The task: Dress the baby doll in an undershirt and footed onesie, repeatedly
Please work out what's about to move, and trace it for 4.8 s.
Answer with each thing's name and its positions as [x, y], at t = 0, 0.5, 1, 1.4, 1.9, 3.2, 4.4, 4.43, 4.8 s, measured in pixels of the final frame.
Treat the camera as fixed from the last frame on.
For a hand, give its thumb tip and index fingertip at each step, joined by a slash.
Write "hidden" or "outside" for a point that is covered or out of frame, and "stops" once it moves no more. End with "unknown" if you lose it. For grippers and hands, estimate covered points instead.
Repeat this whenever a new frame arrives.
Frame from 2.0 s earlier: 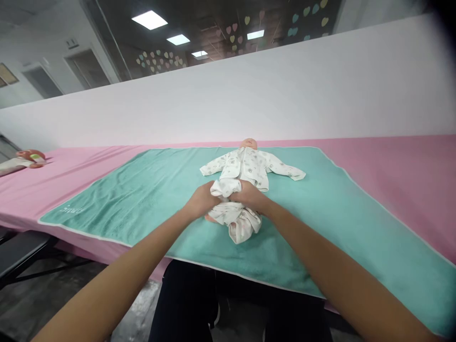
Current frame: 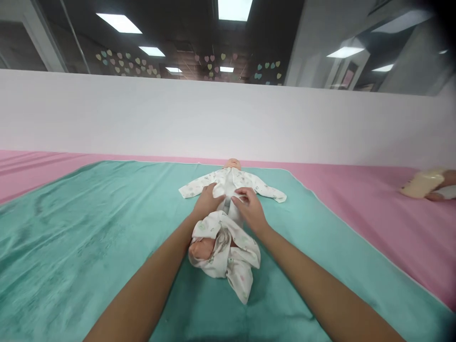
white patterned baby shirt: [231, 183] [230, 183] [235, 185] [241, 186] stops
white patterned baby pants: [227, 250] [227, 250] [227, 250] [227, 250] [229, 254] [230, 249] [216, 244] [217, 244] [220, 245]
left hand: [226, 195]/[219, 186] [192, 191]/[194, 186] [223, 196]/[225, 207] [227, 201]/[229, 213] [229, 219]/[226, 224] [233, 210]/[231, 211] [213, 203]/[211, 201] stops
right hand: [235, 198]/[235, 192] [259, 186]/[258, 192] [259, 197]/[262, 205] [249, 212]/[251, 224] [242, 247]/[244, 243] [243, 216]/[252, 216] [231, 222]/[230, 220] [232, 220]/[231, 217] [240, 223]/[244, 221]

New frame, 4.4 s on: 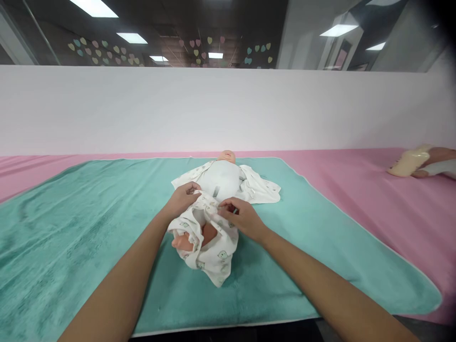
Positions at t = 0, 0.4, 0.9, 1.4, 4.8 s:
baby doll: [219, 184] [220, 185] [221, 183] [229, 184] [234, 185]
white patterned baby pants: [208, 236] [212, 236] [216, 231] [231, 223] [237, 212]
left hand: [202, 196]/[201, 194] [203, 196]/[203, 195] [208, 195]/[211, 191] [211, 195]/[216, 197] unknown
right hand: [220, 212]/[220, 209] [230, 214]/[233, 212] [237, 202]/[239, 185] [249, 194]/[246, 183] [244, 183]/[240, 182]

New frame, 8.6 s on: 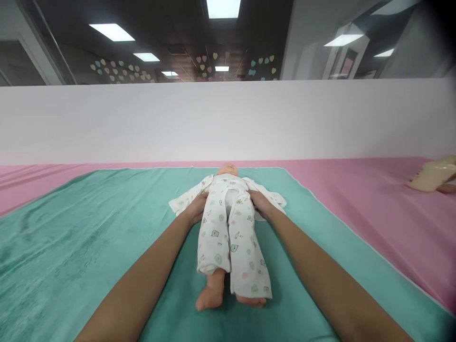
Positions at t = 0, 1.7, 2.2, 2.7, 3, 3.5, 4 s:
white patterned baby pants: [230, 237] [234, 238] [232, 234] [228, 237] [224, 235] [218, 241] [224, 230]

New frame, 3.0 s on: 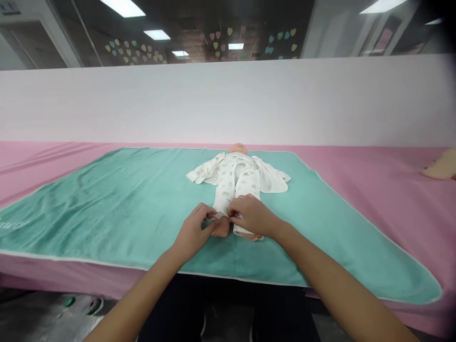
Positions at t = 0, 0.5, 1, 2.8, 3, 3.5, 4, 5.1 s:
white patterned baby pants: [235, 192] [231, 194] [236, 188] [233, 200] [235, 202] [234, 204] stops
left hand: [216, 220]/[217, 217] [216, 212]/[221, 209] [214, 219]/[219, 216] [230, 157]/[227, 158] [229, 157]/[226, 159] [228, 152]/[226, 153] [244, 164]/[247, 160] [231, 167]/[235, 166]
right hand: [232, 218]/[234, 218] [235, 203]/[237, 201] [235, 219]/[232, 216] [250, 153]/[250, 155] [238, 157]/[244, 159] [246, 153]/[247, 156] [260, 161]/[259, 161] [242, 177]/[246, 169]

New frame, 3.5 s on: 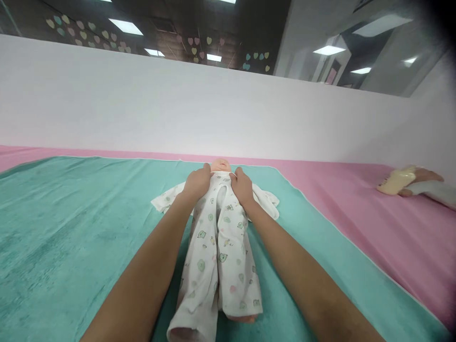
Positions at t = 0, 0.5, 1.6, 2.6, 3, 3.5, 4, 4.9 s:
white patterned baby shirt: [219, 185] [220, 189] [221, 195] [219, 204] stops
white patterned baby pants: [219, 247] [218, 254] [222, 278] stops
left hand: [211, 174]/[208, 174] [231, 192]/[234, 185] [219, 209]/[223, 201] [193, 245]/[194, 248] [200, 226]/[209, 224] [196, 212]/[202, 216] [158, 202]/[155, 199] [186, 222]/[189, 218]
right hand: [233, 175]/[234, 178] [249, 186]/[247, 185] [231, 215]/[236, 202] [231, 234]/[245, 240] [232, 225]/[233, 232] [239, 223]/[241, 230] [278, 198]/[282, 205] [252, 220]/[249, 218]

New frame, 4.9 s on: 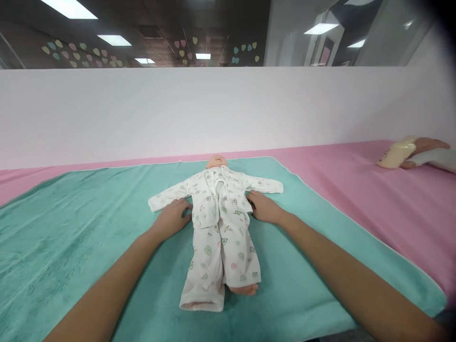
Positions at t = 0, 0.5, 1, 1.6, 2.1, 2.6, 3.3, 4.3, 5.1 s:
white patterned baby shirt: [219, 194] [221, 181] [221, 190] [220, 194] [219, 195] [219, 198] [219, 201] stops
white patterned baby pants: [222, 248] [221, 231] [220, 249] [221, 264] stops
left hand: [189, 214]/[192, 210] [215, 211]/[214, 206] unknown
right hand: [249, 205]/[247, 204] [235, 198]/[232, 195] [243, 227]/[244, 226] [250, 220]/[247, 208] [233, 228]/[238, 232] [220, 170]/[227, 175] [219, 168]/[219, 172] [218, 173]/[214, 176] [220, 175]/[217, 176]

